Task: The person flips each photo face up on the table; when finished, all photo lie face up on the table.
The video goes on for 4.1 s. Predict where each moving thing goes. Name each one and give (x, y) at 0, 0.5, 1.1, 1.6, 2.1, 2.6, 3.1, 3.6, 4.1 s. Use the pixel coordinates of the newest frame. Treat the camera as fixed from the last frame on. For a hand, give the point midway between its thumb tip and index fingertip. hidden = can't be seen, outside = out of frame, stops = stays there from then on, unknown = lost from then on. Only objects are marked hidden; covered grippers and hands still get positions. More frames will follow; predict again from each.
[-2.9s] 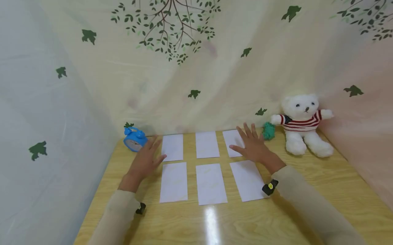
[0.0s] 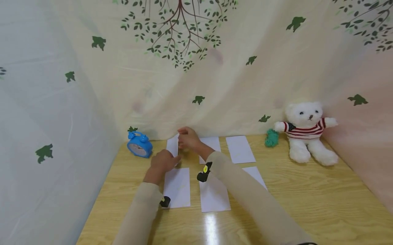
left hand: (176, 160) (170, 154) (168, 162) (167, 162) (195, 158) (200, 159) (201, 158) (205, 158) (211, 156)
right hand: (180, 134) (180, 139) (179, 148) (188, 139) (214, 140) (216, 139) (215, 136) stops

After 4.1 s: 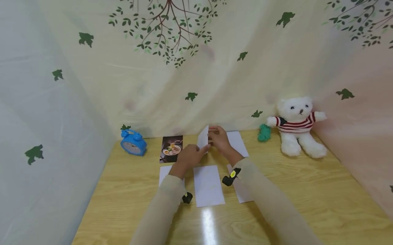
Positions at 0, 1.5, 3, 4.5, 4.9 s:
pink sky silhouettes photo: (204, 139) (203, 146) (199, 147) stops
left hand: (205, 153) (205, 153) (223, 161) (233, 152) (229, 148)
right hand: (209, 130) (229, 136) (235, 135) (234, 126) (231, 133)

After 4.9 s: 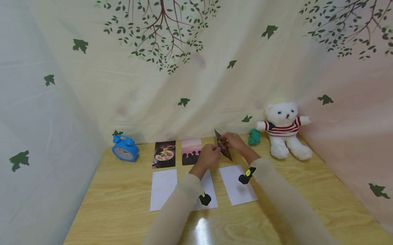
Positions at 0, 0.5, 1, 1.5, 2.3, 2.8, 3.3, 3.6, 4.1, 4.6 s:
left hand: (220, 152) (215, 153) (198, 153) (168, 171) (153, 200) (163, 193) (164, 190) (160, 185) (152, 196) (146, 196)
right hand: (223, 137) (220, 149) (211, 148) (182, 166) (175, 167) (172, 160) (172, 159) (168, 167) (168, 192) (196, 170)

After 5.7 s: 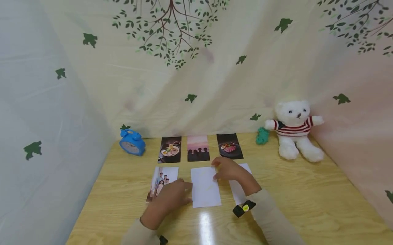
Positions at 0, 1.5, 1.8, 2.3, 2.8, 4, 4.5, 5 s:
business group photo: (206, 186) (202, 182) (199, 185) (203, 184) (200, 187) (197, 184) stops
sunset landscape photo: (239, 187) (239, 187) (239, 187) (239, 187) (239, 187) (239, 187) (244, 180) (245, 181)
left hand: (193, 194) (205, 188) (202, 185) (193, 184) (189, 189) (237, 199) (237, 198) (236, 195)
right hand: (213, 171) (206, 159) (204, 159) (201, 174) (200, 184) (251, 162) (247, 159) (244, 159)

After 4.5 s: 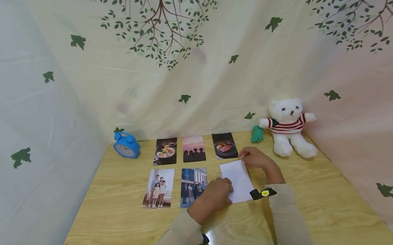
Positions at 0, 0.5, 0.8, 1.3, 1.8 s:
left hand: (233, 197) (232, 195) (238, 186) (231, 181) (226, 184)
right hand: (242, 158) (239, 158) (233, 156) (229, 155) (228, 169)

